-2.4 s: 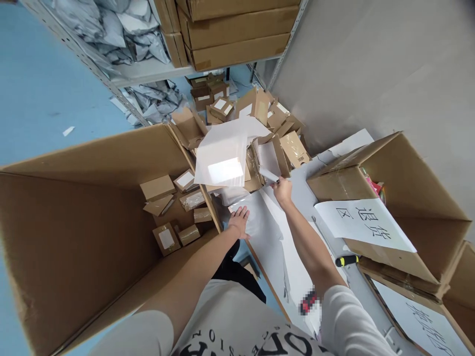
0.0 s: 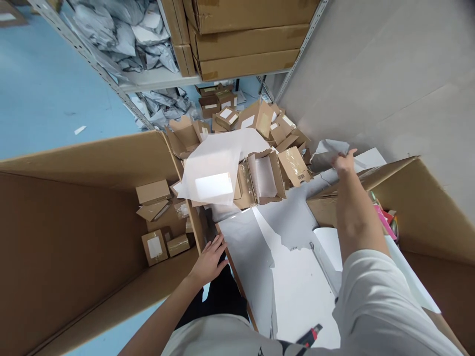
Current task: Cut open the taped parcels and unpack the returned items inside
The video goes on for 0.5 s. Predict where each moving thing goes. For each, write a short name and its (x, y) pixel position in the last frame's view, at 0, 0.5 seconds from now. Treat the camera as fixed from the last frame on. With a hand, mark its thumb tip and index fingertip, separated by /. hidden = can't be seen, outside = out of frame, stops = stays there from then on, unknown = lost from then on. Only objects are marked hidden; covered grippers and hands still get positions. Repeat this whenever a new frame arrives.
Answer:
left hand: (225, 260)/(228, 245) (209, 263)/(209, 245)
right hand: (337, 153)/(349, 143) (285, 163)/(292, 147)

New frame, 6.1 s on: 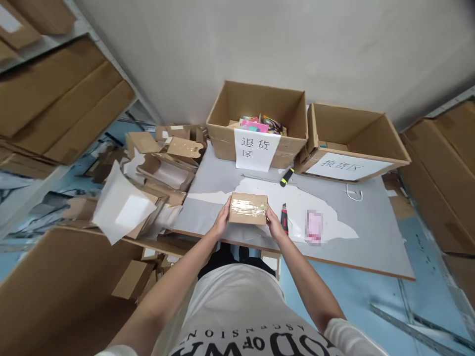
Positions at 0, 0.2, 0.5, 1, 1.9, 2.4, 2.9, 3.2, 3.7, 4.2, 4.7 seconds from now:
left hand: (227, 204)/(232, 195) (228, 198)/(236, 191) (222, 198)/(231, 197) (227, 204)/(238, 207) (216, 205)/(223, 203) (231, 215)/(227, 204) (231, 218)/(231, 211) (230, 213)/(230, 207) (231, 210)/(229, 202) (226, 213)/(228, 208) (230, 216)/(231, 212)
right hand: (268, 208)/(264, 200) (269, 205)/(267, 197) (265, 207)/(275, 198) (245, 222)/(253, 201) (273, 213)/(270, 209) (271, 211)/(268, 210) (266, 224)/(269, 212) (270, 218)/(269, 211) (270, 211)/(269, 213) (273, 219)/(272, 213) (267, 223)/(266, 215)

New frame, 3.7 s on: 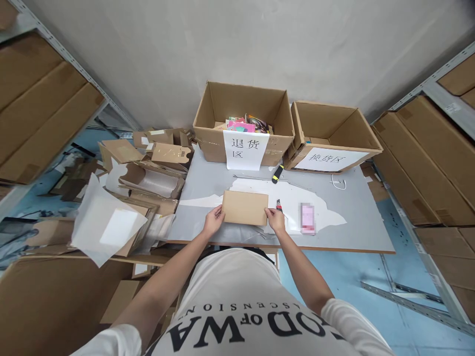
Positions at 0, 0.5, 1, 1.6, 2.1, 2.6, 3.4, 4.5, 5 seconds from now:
left hand: (227, 213)/(224, 205) (222, 216)/(223, 211) (227, 219)/(227, 215) (226, 210)/(220, 202) (227, 211)/(224, 201) (225, 218)/(225, 208) (226, 209)/(225, 204) (227, 221)/(226, 215) (225, 207)/(223, 202)
right hand: (266, 209)/(264, 211) (269, 216)/(267, 210) (264, 221)/(262, 213) (268, 206)/(268, 209) (270, 205)/(268, 204) (264, 219)/(264, 209) (269, 206)/(266, 210) (263, 223)/(262, 213) (268, 204)/(266, 201)

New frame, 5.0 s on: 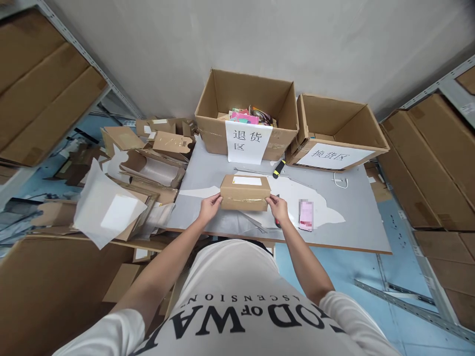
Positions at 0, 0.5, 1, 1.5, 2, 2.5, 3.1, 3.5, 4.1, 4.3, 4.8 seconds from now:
red and black utility knife: (278, 220) (278, 220) (278, 212) (278, 206) (287, 196) (240, 191) (238, 190) (241, 191) (270, 192) (278, 196) (284, 200)
left hand: (223, 198)/(222, 194) (227, 202)/(223, 195) (226, 198)/(223, 194) (225, 201)/(224, 195) (238, 217)/(240, 204) stops
right hand: (267, 198)/(265, 195) (266, 197)/(265, 200) (268, 195)/(267, 198) (275, 216)/(280, 212) (287, 204)/(289, 198) (248, 195)/(238, 187) (246, 194)/(235, 189) (251, 194)/(240, 190) (282, 196)/(266, 192) (292, 198)/(276, 194) (299, 205)/(284, 199)

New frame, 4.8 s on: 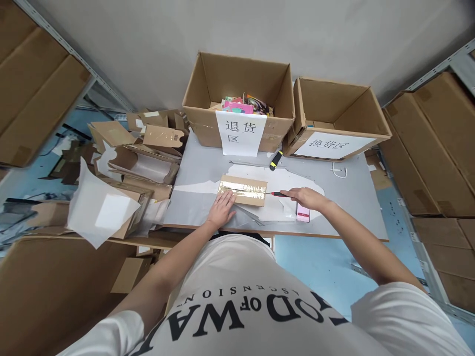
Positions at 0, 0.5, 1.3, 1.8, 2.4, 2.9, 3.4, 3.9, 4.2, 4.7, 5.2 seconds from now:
red and black utility knife: (281, 194) (284, 197) (277, 202) (278, 207) (280, 215) (279, 194) (272, 190) (265, 167) (255, 169) (258, 182) (259, 205)
left hand: (235, 211)/(237, 196) (241, 206)/(238, 184) (241, 204)/(239, 177) (242, 203)/(239, 176) (242, 203)/(239, 176) (217, 174)/(218, 170) (213, 179)/(221, 180) (204, 198)/(220, 198) (209, 201)/(227, 205) (212, 191)/(224, 194) (212, 155)/(225, 161)
right hand: (295, 198)/(280, 192) (286, 205)/(288, 195) (279, 208)/(279, 197) (280, 214)/(280, 203) (284, 221)/(285, 210) (281, 196)/(277, 195) (274, 191)/(271, 190) (268, 167)/(265, 168) (258, 168)/(255, 169) (261, 183)/(259, 185) (262, 206)/(259, 204)

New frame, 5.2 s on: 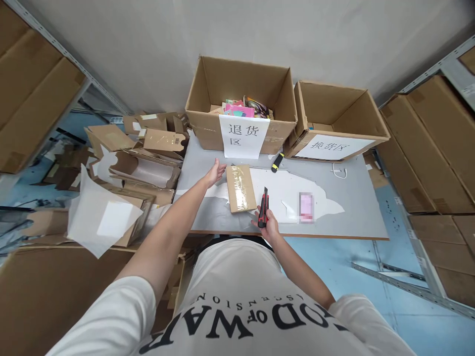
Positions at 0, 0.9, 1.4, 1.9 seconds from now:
red and black utility knife: (263, 208) (267, 197) (272, 176) (270, 173)
left hand: (215, 159)/(228, 164) (212, 161)/(222, 165) (209, 190)/(217, 188) unknown
right hand: (267, 209)/(263, 207) (270, 198)/(267, 197) (274, 175)/(271, 176) (273, 175)/(272, 176)

